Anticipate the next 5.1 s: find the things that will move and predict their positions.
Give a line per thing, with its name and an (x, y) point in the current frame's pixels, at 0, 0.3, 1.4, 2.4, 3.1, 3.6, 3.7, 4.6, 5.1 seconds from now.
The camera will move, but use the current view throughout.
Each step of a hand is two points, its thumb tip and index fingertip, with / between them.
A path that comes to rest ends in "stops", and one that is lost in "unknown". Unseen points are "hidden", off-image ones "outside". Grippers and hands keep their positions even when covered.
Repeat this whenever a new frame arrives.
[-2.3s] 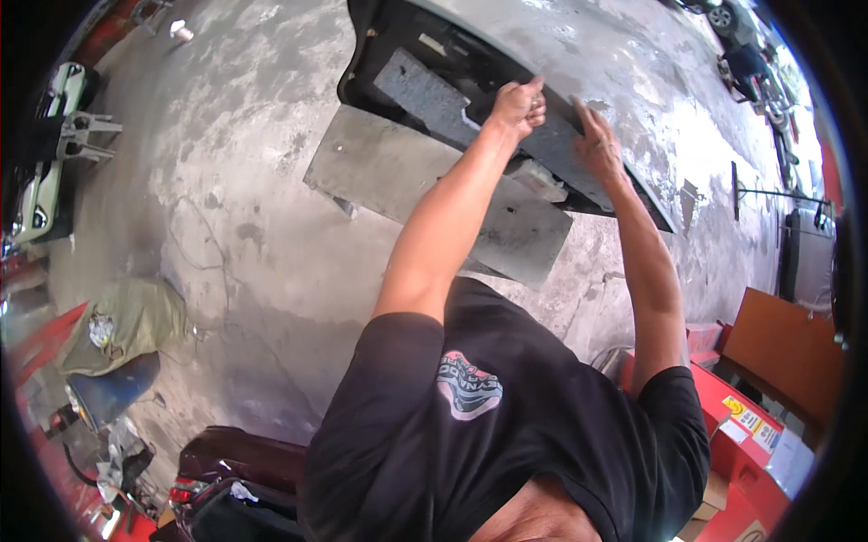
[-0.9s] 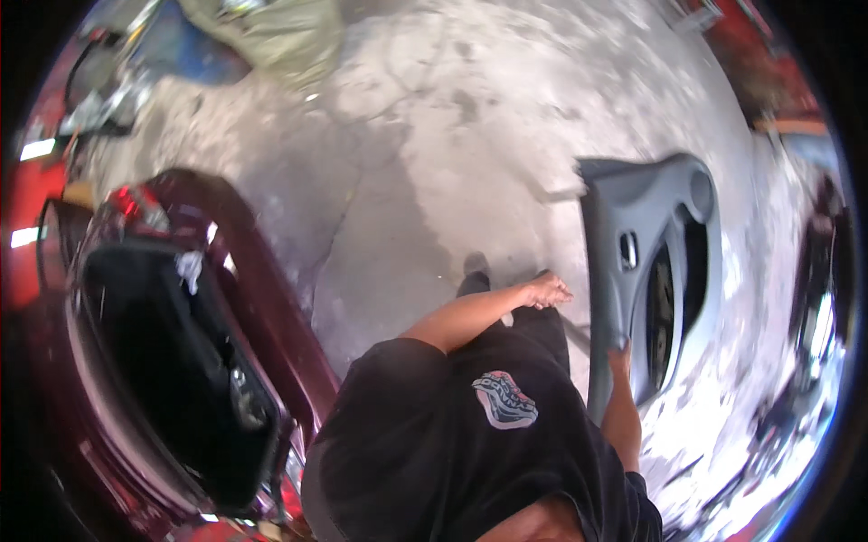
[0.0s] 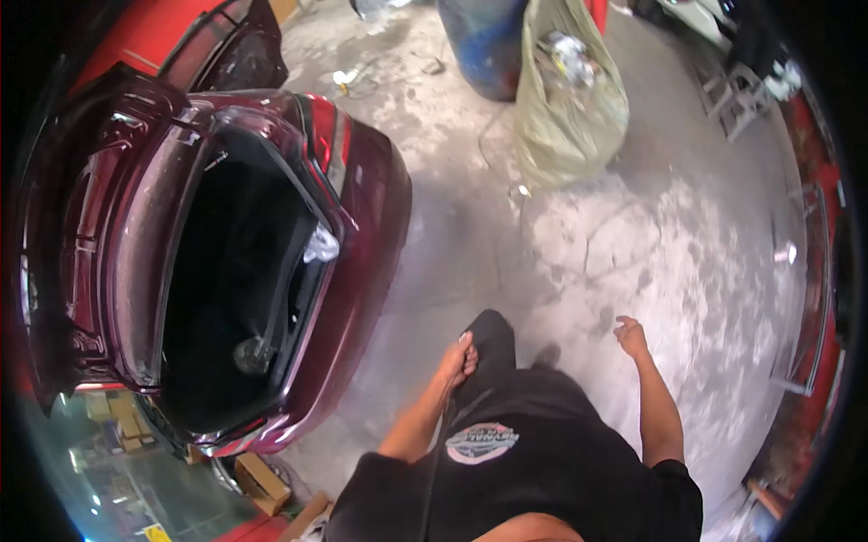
yellow-handled work light: (340, 83) (340, 83) (340, 83) (340, 83) (339, 81) (311, 53) (309, 57) (199, 112) (180, 144)
left hand: (469, 331)/(467, 351) (443, 226)/(446, 245) (349, 81)/(355, 81) (323, 92)/(327, 94) (327, 105)/(329, 105) (325, 93)/(328, 91) (324, 90)/(328, 88) (221, 111)/(222, 113) (210, 132)/(210, 136)
right hand: (617, 331)/(617, 321) (556, 213)/(552, 205) (422, 49)/(418, 51) (351, 82)/(351, 85) (355, 78)/(356, 80) (330, 44)/(331, 43) (329, 46)/(331, 46) (211, 98)/(206, 101) (188, 129)/(186, 133)

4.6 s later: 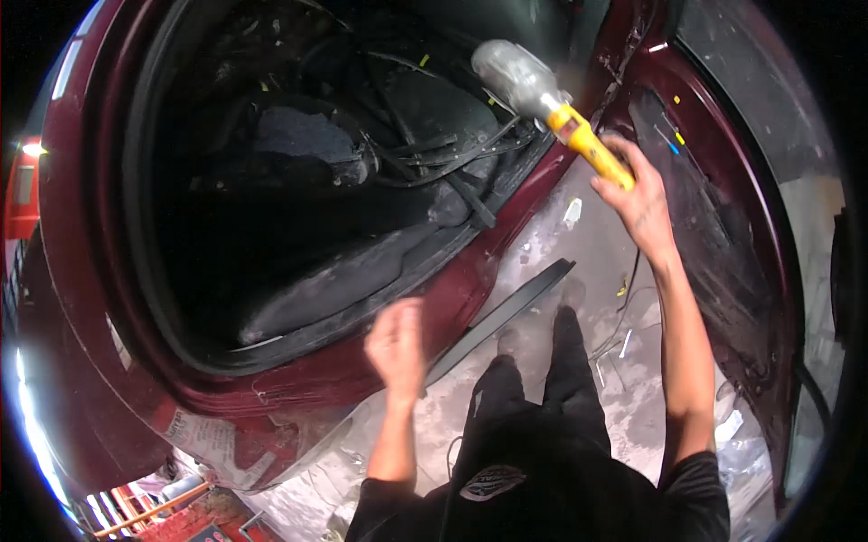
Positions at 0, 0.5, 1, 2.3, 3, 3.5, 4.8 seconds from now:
yellow-handled work light: (553, 111) (489, 7) (496, 29) (416, 89) (425, 90) stops
black trim piece with yellow tape: (490, 102) (490, 102) (490, 102) (495, 105) (494, 110) (495, 94) (484, 74)
left hand: (411, 307)/(416, 300) (327, 280)/(325, 275) (421, 172)/(426, 174) (434, 105)/(436, 105) (443, 106)/(442, 105) stops
right hand: (601, 182)/(608, 143) (532, 35)/(533, 24) (514, 51)/(517, 45) (505, 128)/(507, 114) (524, 99)/(525, 91) (501, 101)/(512, 94) (480, 90)/(482, 82)

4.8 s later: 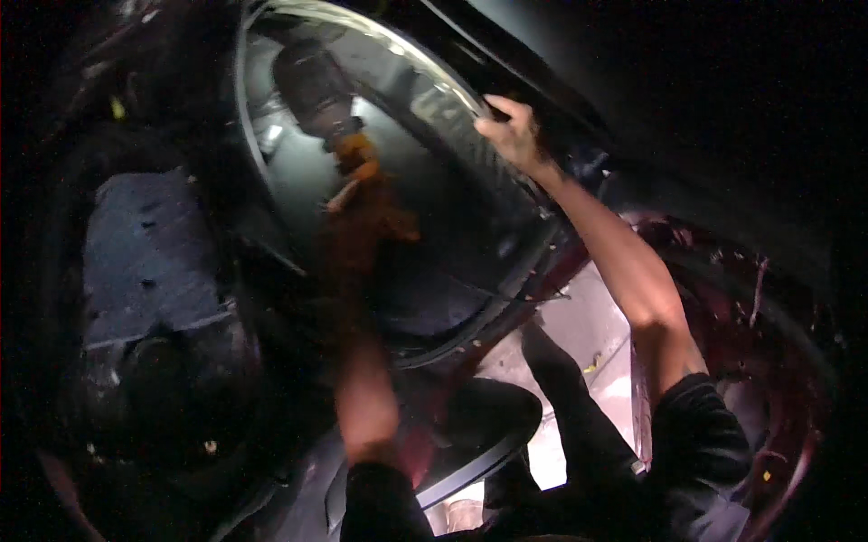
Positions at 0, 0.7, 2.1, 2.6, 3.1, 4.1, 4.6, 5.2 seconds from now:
yellow-handled work light: (349, 142) (288, 42) hidden hidden (77, 322) hidden hidden hidden
black trim piece with yellow tape: (491, 84) (513, 102) stops
left hand: (389, 193)/(387, 180) (352, 150)/(362, 157) (358, 177)/(375, 194) (365, 173)/(380, 189) (396, 164)/(410, 174) (504, 428)/(508, 429) (479, 491)/(483, 492) (475, 487)/(479, 487)
right hand: (477, 124)/(483, 100) (394, 148)/(397, 116) (202, 43)/(216, 32) (210, 46)/(220, 37) (261, 202)/(257, 180) unknown

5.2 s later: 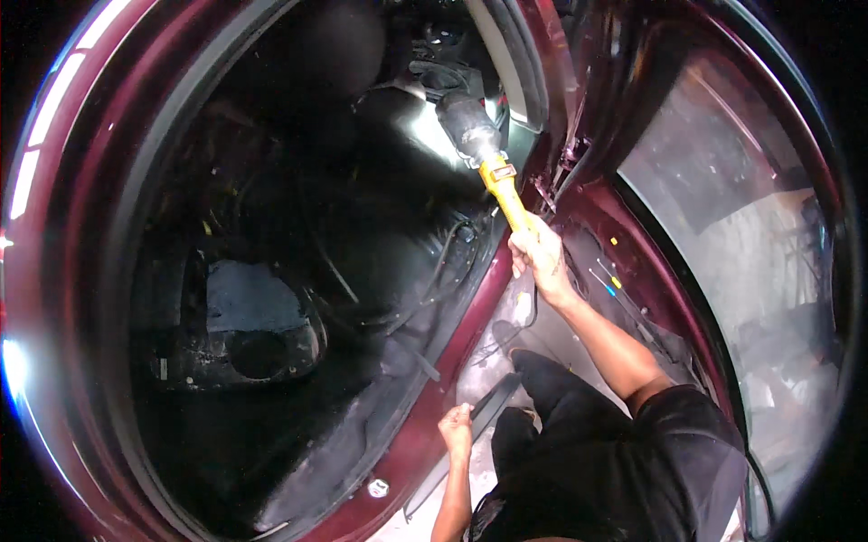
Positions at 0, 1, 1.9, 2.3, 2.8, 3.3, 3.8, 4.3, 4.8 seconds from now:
yellow-handled work light: (492, 163) (384, 273) (371, 282) stops
handful of small metal screws: hidden hidden hidden hidden (456, 520) (451, 524) (445, 527) (440, 530) (486, 535)
left hand: (466, 405)/(471, 409) (466, 443)/(473, 445) (459, 465)/(469, 467) (424, 471)/(431, 472) (445, 507)/(455, 511) (447, 510)/(460, 510) (427, 511)/(433, 511) (434, 517)/(445, 521) (469, 532)/(492, 523)
right hand: (517, 237)/(512, 220) (412, 293)/(410, 284) (462, 364)/(454, 350) (507, 438)/(500, 432) (529, 487)/(521, 486) (509, 509)/(506, 505) (498, 486)/(493, 481) (499, 515)/(492, 513) (507, 517)/(490, 519)

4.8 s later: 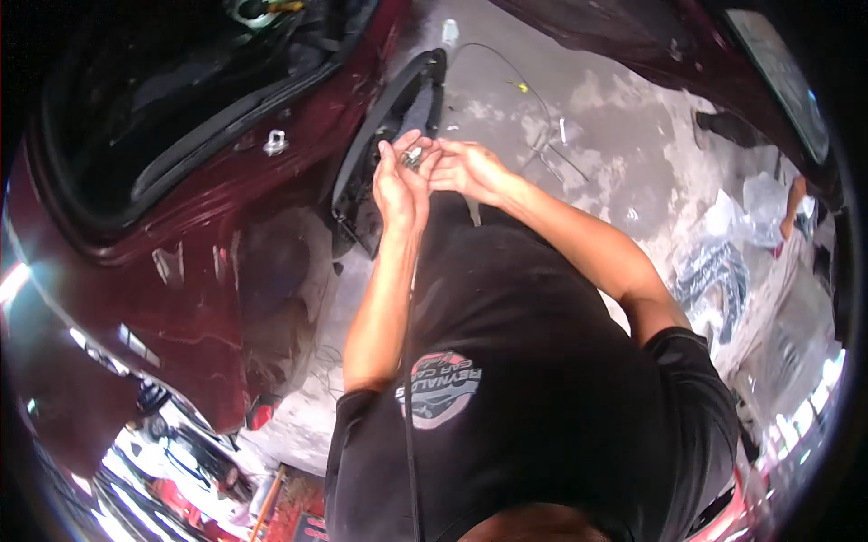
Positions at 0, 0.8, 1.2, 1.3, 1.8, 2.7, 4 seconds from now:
dark door panel with blue-gray felt padding: (387, 135) (387, 135) (387, 135) (396, 137) (407, 113) (416, 126) (471, 86)
handful of small metal screws: (412, 157) (482, 173) (533, 160) (541, 158) (563, 153) hidden hidden
left hand: (382, 144)/(416, 137) (421, 151)/(431, 147) (347, 261)/(328, 263) (341, 255)/(326, 256) (344, 229)/(342, 236) (381, 63)/(339, 40) (424, 60)/(412, 45)
right hand: (442, 141)/(424, 155) (481, 158)/(468, 164) (549, 190)/(541, 187) (554, 178)/(549, 176) (557, 158)/(567, 151) (403, 176)/(419, 135) (473, 114)/(484, 87)

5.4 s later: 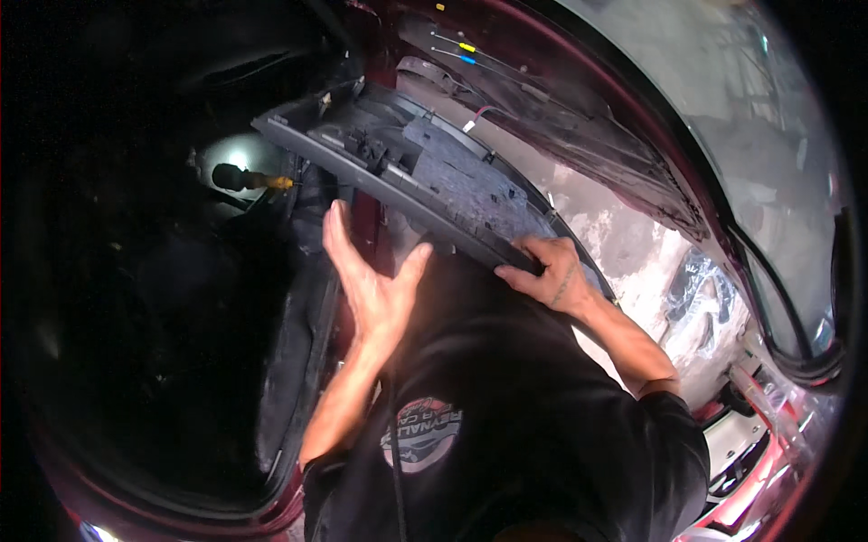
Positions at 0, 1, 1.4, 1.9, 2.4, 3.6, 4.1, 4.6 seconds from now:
dark door panel with blue-gray felt padding: (448, 190) (459, 181) (460, 189) (468, 185) (475, 191) (471, 187) (469, 188) hidden
yellow-tipped door cable: (467, 47) (481, 51) (478, 52) (486, 41) (486, 54) (462, 37) (462, 33) (469, 32)
left hand: (425, 243)/(358, 198) (517, 253)/(479, 232) (505, 233)/(485, 236) (497, 231)/(478, 237) (489, 226)/(479, 226) (489, 222)/(472, 230) (490, 220)/(471, 229) unknown
right hand: (501, 277)/(514, 248) (481, 62)/(478, 53) (488, 64)/(485, 56) (524, 66)/(510, 46) (541, 77)/(518, 61) (468, 46)/(439, 31) (486, 52)/(445, 34) (480, 47)/(456, 28)

